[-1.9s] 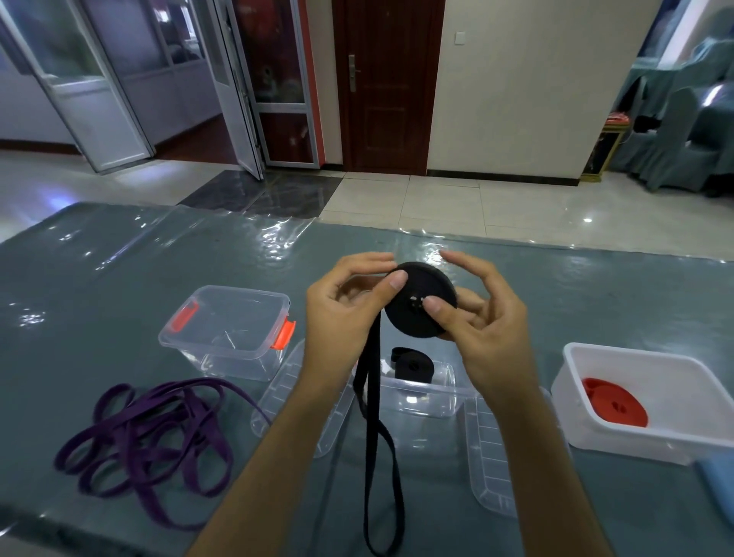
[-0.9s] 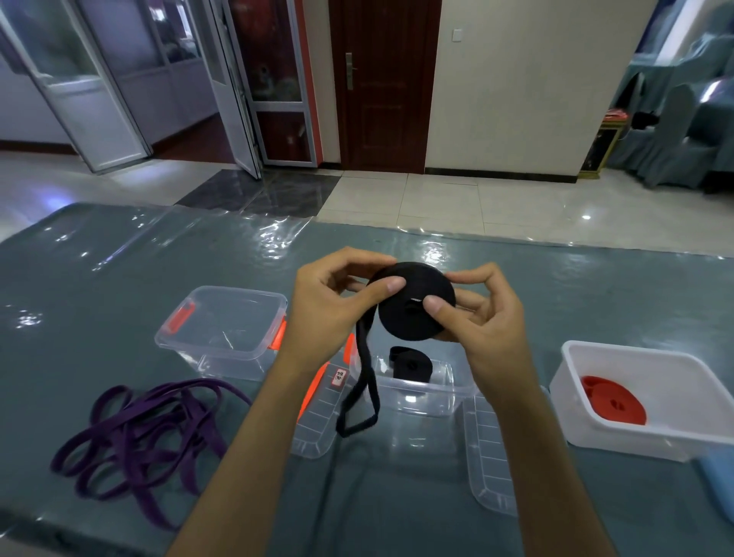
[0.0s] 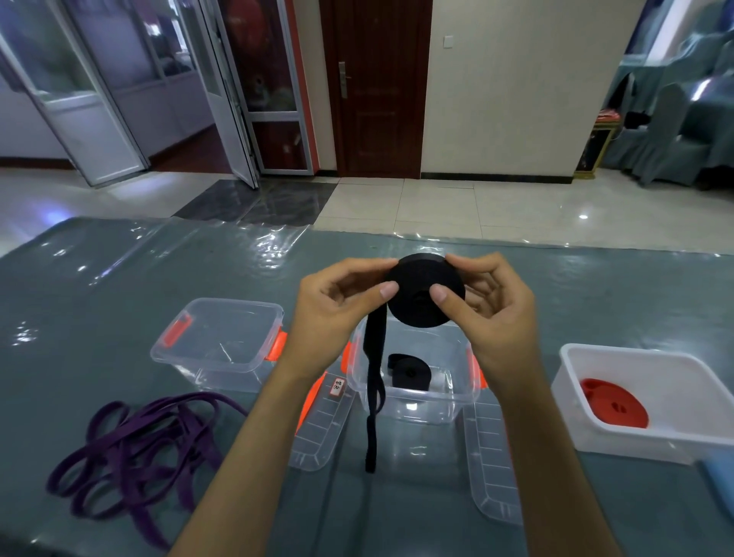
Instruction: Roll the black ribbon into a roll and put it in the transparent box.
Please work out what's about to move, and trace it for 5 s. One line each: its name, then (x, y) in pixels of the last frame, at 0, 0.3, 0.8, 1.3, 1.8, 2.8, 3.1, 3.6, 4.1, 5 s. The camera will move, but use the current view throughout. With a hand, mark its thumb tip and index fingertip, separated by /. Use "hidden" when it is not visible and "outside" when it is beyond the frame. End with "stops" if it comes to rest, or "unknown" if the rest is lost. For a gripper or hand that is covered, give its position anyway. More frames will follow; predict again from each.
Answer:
black ribbon: (422, 291) (426, 301) (422, 323) (421, 339) (421, 333) (416, 367) (418, 359) (416, 332) (431, 338) (473, 362)
left hand: (390, 291)/(392, 262) (400, 293)/(400, 266) (399, 313)/(397, 283) (401, 324)/(398, 300) (392, 318)/(396, 296) (404, 349)/(396, 316) (402, 348)/(396, 323) (377, 404)/(370, 392) (371, 427)/(378, 424) (295, 410)/(295, 394)
right hand: (434, 288)/(449, 262) (436, 286)/(448, 249) (432, 313)/(446, 299) (427, 328)/(439, 295) (433, 332)/(440, 293) (432, 342)/(417, 324) (419, 346)/(418, 318) (423, 315)/(424, 286) (430, 312)/(432, 285) (470, 350)/(469, 328)

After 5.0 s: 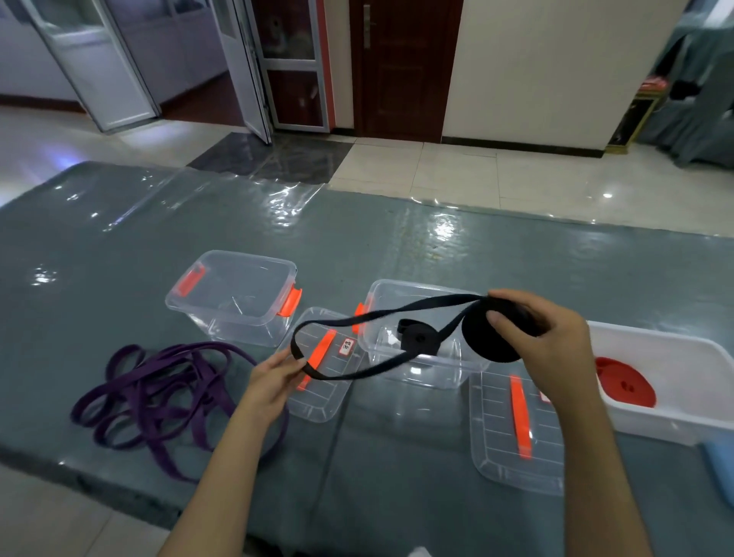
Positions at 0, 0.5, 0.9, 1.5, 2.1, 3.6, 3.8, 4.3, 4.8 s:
black ribbon: (491, 331) (501, 334) (491, 327) (460, 326) (443, 337) (434, 311) (436, 314) (447, 314) (432, 337)
left hand: (307, 365)/(307, 349) (316, 370)/(317, 360) (308, 371)/(309, 358) (314, 397)/(308, 385) (417, 332)/(420, 315) (410, 297)/(411, 272) (415, 294)/(413, 275) (418, 304)/(423, 278) (412, 318)/(418, 295)
right hand: (492, 317)/(494, 294) (506, 321)/(511, 297) (496, 318)/(501, 293) (469, 318)/(471, 290) (445, 328)/(439, 299) (446, 316)/(459, 272) (453, 304)/(466, 274) (472, 314)/(480, 272) (455, 337)/(472, 322)

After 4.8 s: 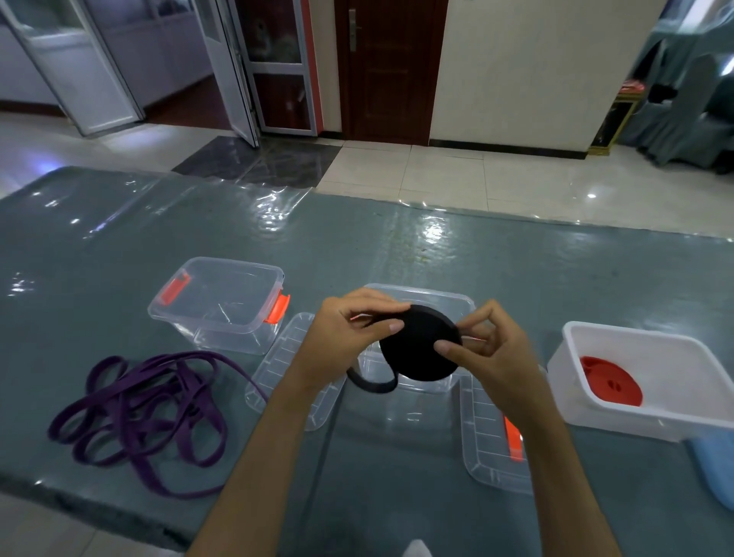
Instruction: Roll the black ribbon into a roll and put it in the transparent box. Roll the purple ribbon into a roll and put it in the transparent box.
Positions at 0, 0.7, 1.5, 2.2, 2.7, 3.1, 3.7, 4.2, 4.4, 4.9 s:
black ribbon: (420, 342) (430, 353) (425, 362) (430, 345) (427, 330) (420, 323) (411, 348) (408, 349) (408, 338) (409, 339)
left hand: (399, 324)/(405, 300) (400, 338)/(411, 311) (389, 346)/(395, 324) (388, 334)/(383, 335) (394, 331)/(386, 326) (399, 320)/(391, 303) (392, 338)/(395, 322) (390, 336)/(390, 320) (391, 324)/(392, 316) (324, 404)/(331, 390)
right hand: (443, 342)/(459, 326) (445, 352)/(452, 319) (433, 362)/(440, 319) (440, 343)/(460, 318) (439, 326)/(463, 313) (442, 315)/(454, 315) (421, 342)/(427, 336) (424, 344)/(423, 332) (421, 340)/(423, 316) (405, 422)/(399, 402)

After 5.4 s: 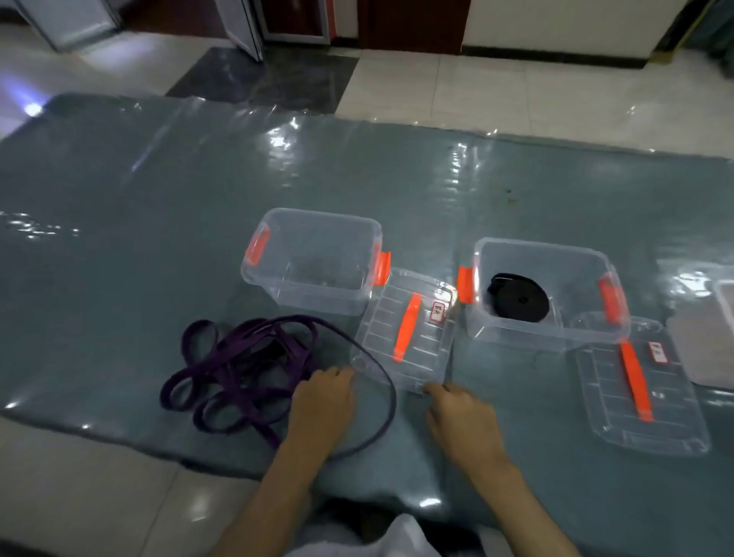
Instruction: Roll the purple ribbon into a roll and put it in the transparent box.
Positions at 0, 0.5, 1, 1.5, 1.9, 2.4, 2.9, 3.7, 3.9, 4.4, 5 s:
purple ribbon: (250, 373) (264, 369) (248, 368) (244, 352) (232, 342) (242, 350) (234, 337) (242, 329) (241, 333) (228, 331) (231, 339)
left hand: (348, 380)/(349, 364) (265, 414)/(272, 409) (251, 344)/(251, 328) (254, 303)/(259, 275) (223, 253)/(230, 257) (254, 298)/(237, 289) (254, 285)/(254, 260) (232, 239)/(232, 225) (232, 232)/(228, 210) (245, 261)/(250, 224) (249, 269)/(254, 234)
right hand: (429, 402)/(424, 386) (354, 418)/(356, 400) (279, 299)/(275, 294) (236, 275)/(220, 242) (250, 243)/(251, 213) (292, 240)/(291, 221) (252, 216)/(230, 188) (266, 249)/(262, 227) (285, 237)/(277, 226) (244, 255)/(253, 235) (245, 240)/(257, 236)

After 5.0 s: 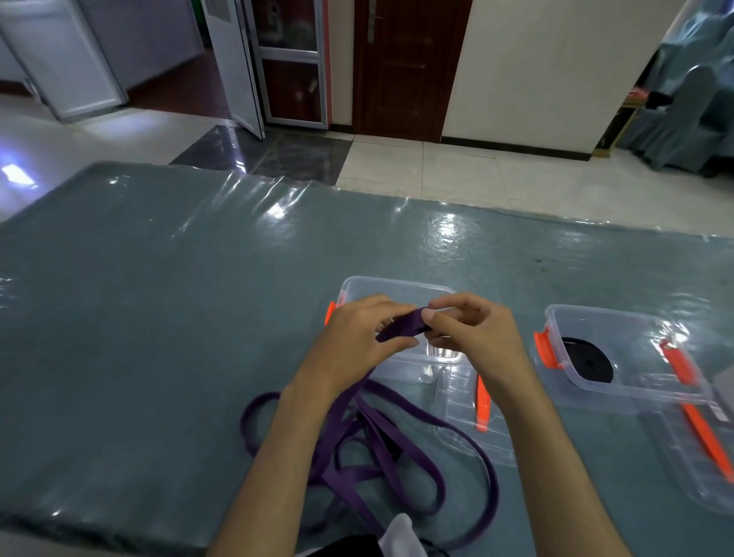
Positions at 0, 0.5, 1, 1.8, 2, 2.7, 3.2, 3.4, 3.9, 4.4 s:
purple ribbon: (365, 413) (375, 399) (371, 398) (380, 416) (382, 417) (383, 423) (379, 412) stops
left hand: (415, 340)/(420, 306) (433, 310)/(430, 285) (427, 314)/(429, 290) (432, 309)/(422, 283) (434, 306)/(427, 280) (422, 316)/(423, 277) (417, 309)/(414, 283) (419, 314)/(420, 285) (428, 323)/(417, 287) (424, 311)/(410, 275)
right hand: (424, 313)/(429, 308) (450, 287)/(455, 289) (439, 292)/(443, 294) (445, 305)/(434, 301) (446, 304)/(433, 299) (447, 296)/(447, 273) (440, 304)/(434, 284) (441, 309)/(436, 287) (431, 314)/(429, 293) (437, 312)/(433, 288)

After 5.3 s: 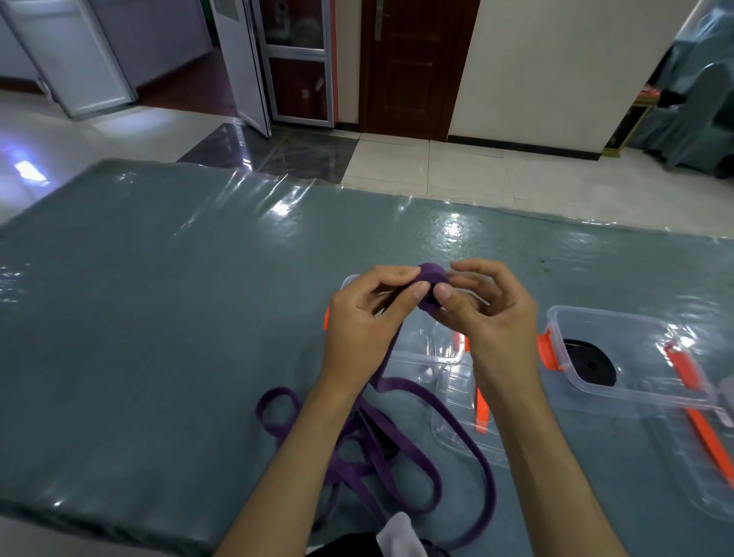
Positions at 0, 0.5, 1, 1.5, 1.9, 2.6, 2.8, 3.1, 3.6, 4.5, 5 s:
purple ribbon: (373, 402) (380, 402) (380, 396) (382, 400) (383, 398) (380, 406) (382, 405) (378, 405) (387, 395) (393, 392) (399, 384)
left hand: (420, 288)/(418, 272) (429, 290)/(420, 257) (419, 279)/(413, 258) (423, 292)/(417, 255) (415, 290)/(418, 261) (426, 289)/(417, 262) (424, 291)/(423, 270) (432, 292)/(429, 256) (419, 294)/(420, 257) (423, 288)/(418, 265) (427, 292)/(429, 257)
right hand: (440, 288)/(450, 275) (453, 269)/(456, 251) (438, 290)/(444, 266) (443, 282)/(449, 264) (439, 287)/(454, 267) (440, 298)/(451, 273) (439, 306)/(452, 285) (453, 289)/(466, 262) (447, 301)/(461, 285) (440, 298)/(459, 278) (453, 287)/(471, 261)

